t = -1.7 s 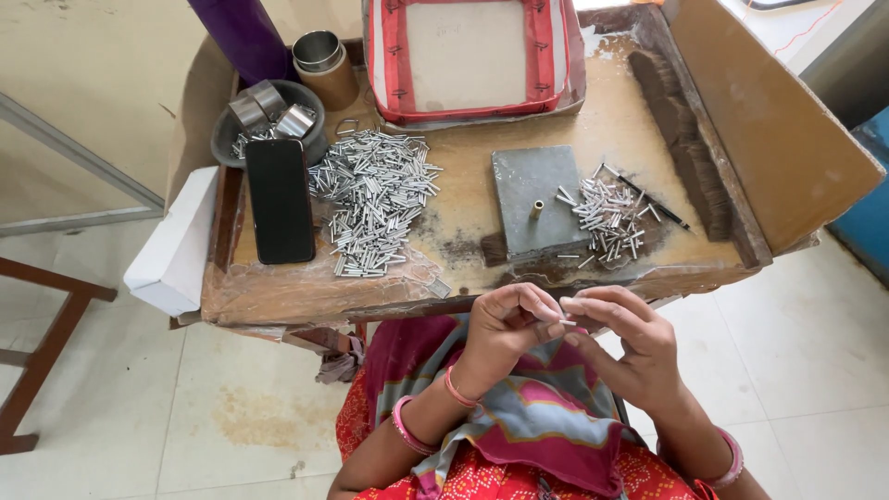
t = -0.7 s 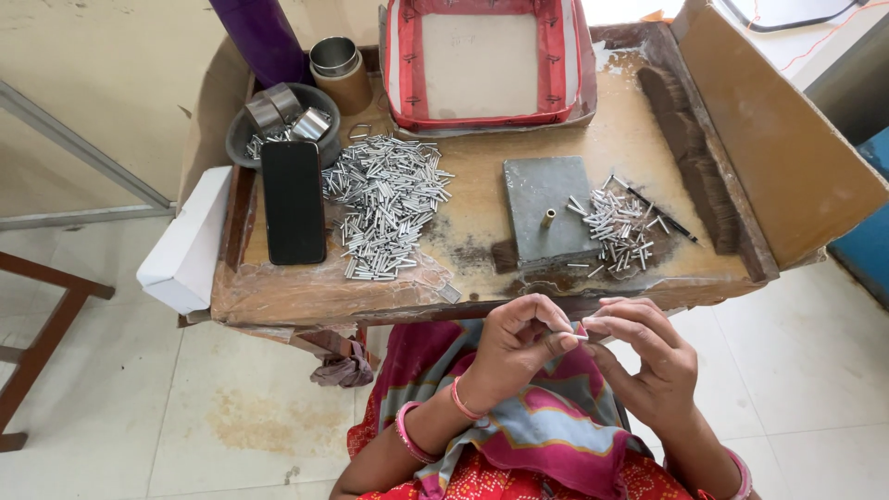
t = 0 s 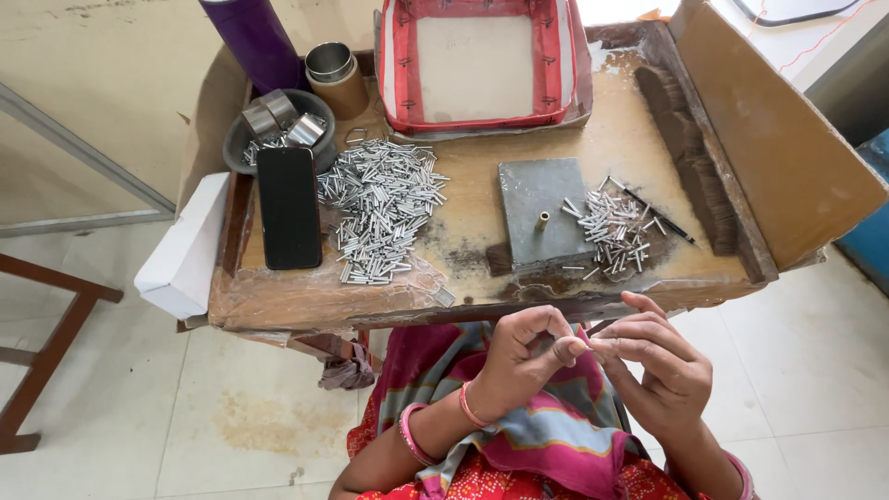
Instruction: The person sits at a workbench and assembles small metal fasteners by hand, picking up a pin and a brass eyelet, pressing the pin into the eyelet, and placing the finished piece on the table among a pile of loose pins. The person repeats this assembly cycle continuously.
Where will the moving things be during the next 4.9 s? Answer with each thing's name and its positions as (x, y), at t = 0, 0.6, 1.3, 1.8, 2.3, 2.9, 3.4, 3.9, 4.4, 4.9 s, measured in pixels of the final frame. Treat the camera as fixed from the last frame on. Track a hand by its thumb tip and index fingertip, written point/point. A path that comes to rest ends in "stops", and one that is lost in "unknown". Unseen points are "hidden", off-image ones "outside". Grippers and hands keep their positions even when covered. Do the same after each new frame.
small silver metal tube: (583, 347) (584, 354) (574, 345) (576, 341) (582, 340) (572, 326) (561, 330) (575, 326) hidden hidden
left hand: (578, 343)/(568, 353) (580, 359)/(567, 351) (578, 353)/(562, 347) (575, 345)/(561, 343) (580, 344)/(566, 351) (566, 328)/(553, 328) (552, 324)/(543, 332) (551, 331)/(543, 329) (519, 309)/(509, 314) (517, 297)/(503, 295)
right hand: (594, 349)/(598, 339) (599, 358)/(603, 346) (584, 356)/(587, 343) (582, 353)/(585, 342) (589, 347)/(595, 339) (585, 338)/(601, 295) (551, 364)/(575, 310) (587, 329)/(587, 322) (548, 303)/(546, 292) (552, 296)/(550, 288)

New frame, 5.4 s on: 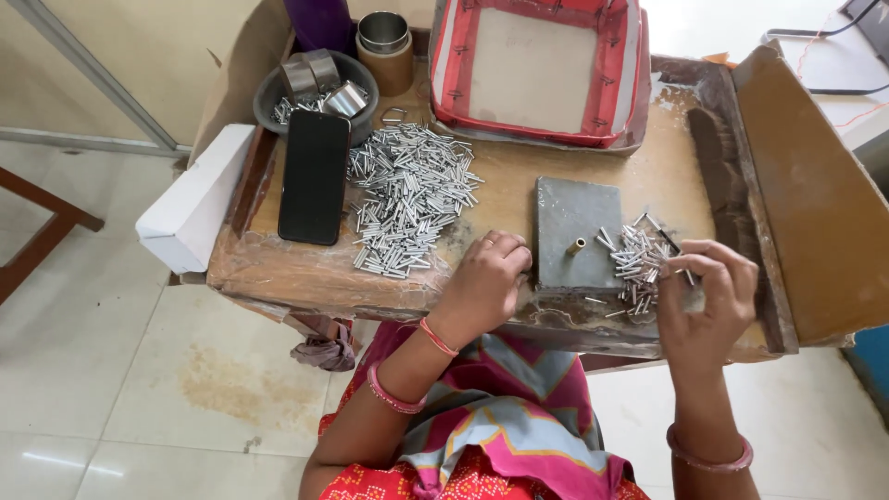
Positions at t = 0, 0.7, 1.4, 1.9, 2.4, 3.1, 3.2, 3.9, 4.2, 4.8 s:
thin pale thread: hidden hidden hidden hidden hidden hidden hidden (566, 344) (560, 320) (555, 316)
left hand: (520, 281)/(526, 266) (527, 235)/(538, 220) (517, 284)/(519, 269) (523, 274)/(518, 259) (537, 252)/(525, 238) (548, 357)/(573, 332) (554, 363)/(567, 349) (565, 351)/(563, 349) (520, 309)/(523, 304) (448, 239)/(451, 227)
right hand: (673, 261)/(676, 265) (538, 289)/(532, 275) (530, 284)/(529, 276) (556, 313)/(556, 303) (543, 340)/(541, 320) (575, 339)/(568, 330) (576, 353)/(567, 343) (573, 364)/(579, 346) (569, 342)/(568, 334) (571, 332)/(578, 325)

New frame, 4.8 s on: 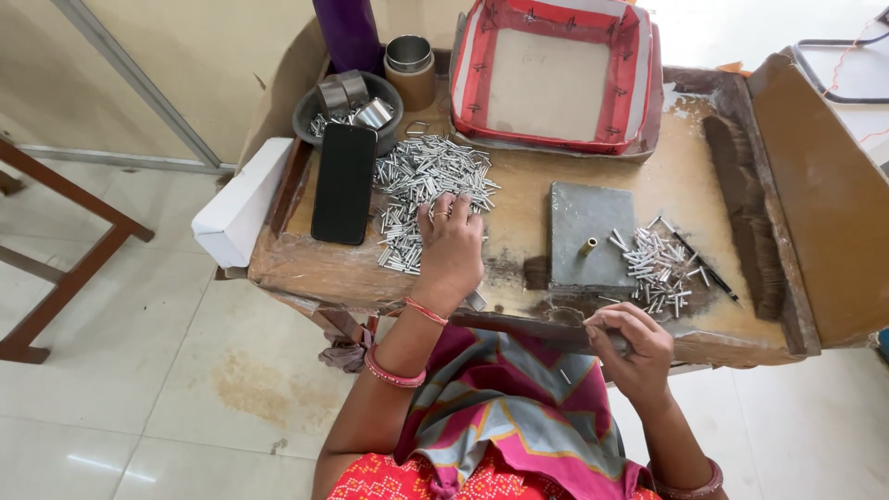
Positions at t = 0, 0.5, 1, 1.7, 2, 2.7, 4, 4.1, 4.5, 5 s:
small silver metal tube: hidden hidden (587, 325) (592, 323) hidden hidden (618, 330) (617, 332) (621, 345) (621, 350)
left hand: (469, 239)/(472, 228) (492, 264)/(497, 251) (571, 322)/(582, 316) (576, 326)/(588, 321) (578, 324)/(590, 317) (580, 328)/(595, 318) (591, 325)/(606, 316) (607, 337)/(621, 329) (608, 347)/(627, 335) (611, 371)/(631, 348)
right hand: (589, 328)/(596, 321) (593, 332)/(596, 324) (591, 331)/(597, 325) (591, 330)/(597, 324) (589, 333)/(597, 326) (588, 339)/(595, 330) (618, 340)/(611, 336) (633, 339)/(625, 335) (630, 349)/(618, 347) (626, 377)/(613, 358)

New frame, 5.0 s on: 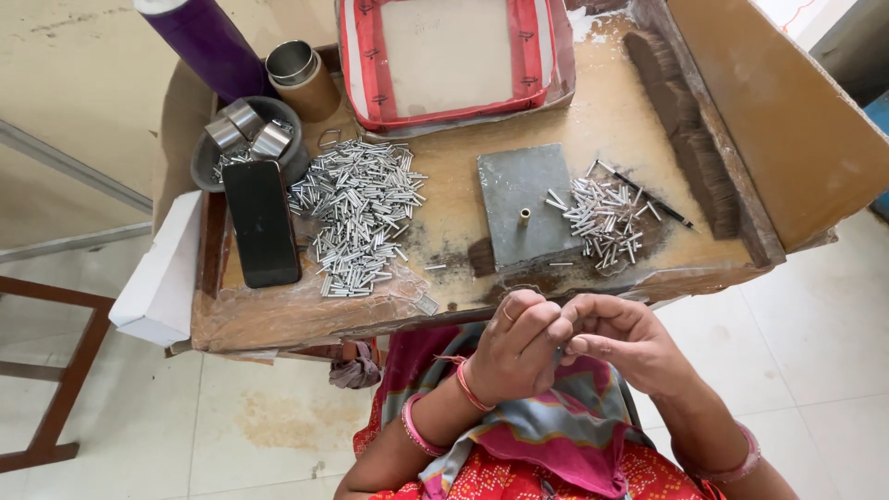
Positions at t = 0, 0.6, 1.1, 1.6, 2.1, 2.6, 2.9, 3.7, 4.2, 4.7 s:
small silver metal tube: (568, 311) (570, 316) (569, 319) (564, 315) (569, 320) (571, 315) (573, 313) (574, 313) (587, 316) (581, 319)
left hand: (556, 340)/(566, 314) (562, 320)/(551, 312) (567, 324)/(555, 320) (560, 321)/(550, 318) (565, 326)/(552, 319) (569, 323)/(558, 314) (573, 322)/(561, 314) (579, 322)/(567, 314) (593, 320)/(583, 320) (580, 323)/(568, 317)
right hand: (582, 335)/(567, 319) (595, 327)/(592, 320) (595, 325)/(589, 316) (580, 329)/(577, 315) (582, 331)/(577, 315) (584, 325)/(579, 312) (586, 321)/(582, 313) (586, 318)/(581, 308) (597, 324)/(596, 315) (599, 331)/(594, 309)

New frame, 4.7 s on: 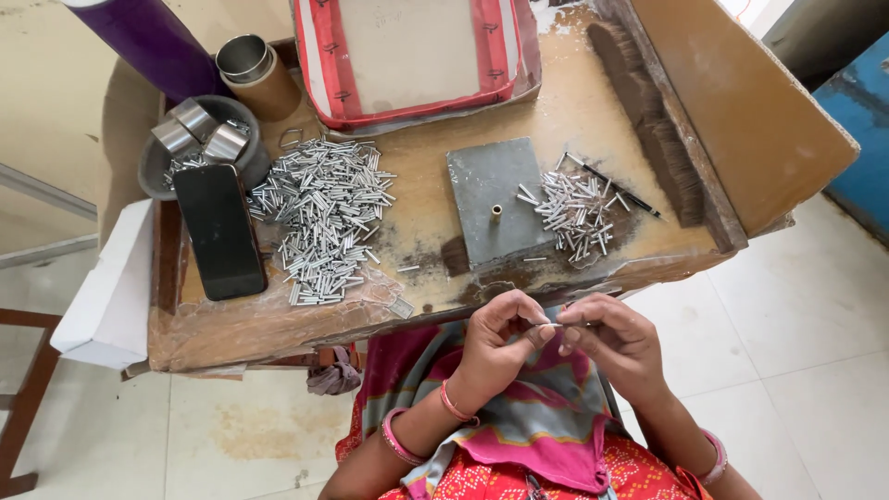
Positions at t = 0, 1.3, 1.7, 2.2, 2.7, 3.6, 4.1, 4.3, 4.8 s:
left hand: (551, 331)/(539, 325) (559, 341)/(543, 344) (543, 334)/(529, 339) (482, 301)/(462, 274) (461, 282)/(463, 268) (459, 279)/(462, 267) (458, 280)/(463, 265) (461, 283)/(463, 267) (459, 241)/(459, 239)
right hand: (570, 337)/(564, 315) (572, 342)/(573, 329) (550, 345)/(548, 321) (565, 244)/(573, 238) (553, 292)/(557, 278) (534, 352)/(539, 343) (569, 222)/(571, 205) (531, 221)/(531, 207) (546, 221)/(545, 218)

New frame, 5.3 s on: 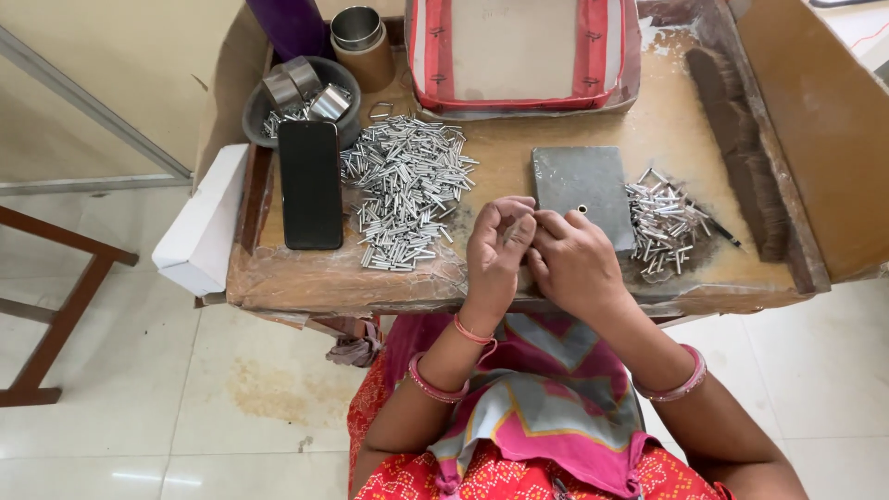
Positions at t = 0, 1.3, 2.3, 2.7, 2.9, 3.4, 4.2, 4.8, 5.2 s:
small silver metal tube: (500, 237) (500, 237) (500, 237) (500, 237) hidden hidden hidden (654, 315) (651, 310)
thin pale thread: hidden hidden (588, 291) (583, 290) (570, 291) (572, 283) hidden hidden hidden
left hand: (516, 216)/(524, 205) (545, 225)/(537, 211) (577, 288)/(571, 286) (575, 299)/(570, 296) (487, 228)/(492, 223) (538, 262)/(551, 247) (604, 313)/(614, 297) (617, 315)/(609, 307) (617, 314)/(607, 310)
right hand: (531, 250)/(526, 230) (553, 309)/(554, 289) (574, 314)/(580, 297) (591, 302)/(592, 292) (598, 290)/(603, 285) (596, 286)/(599, 279) (627, 312)/(613, 295) (648, 321)/(645, 311) (636, 316)/(637, 308)

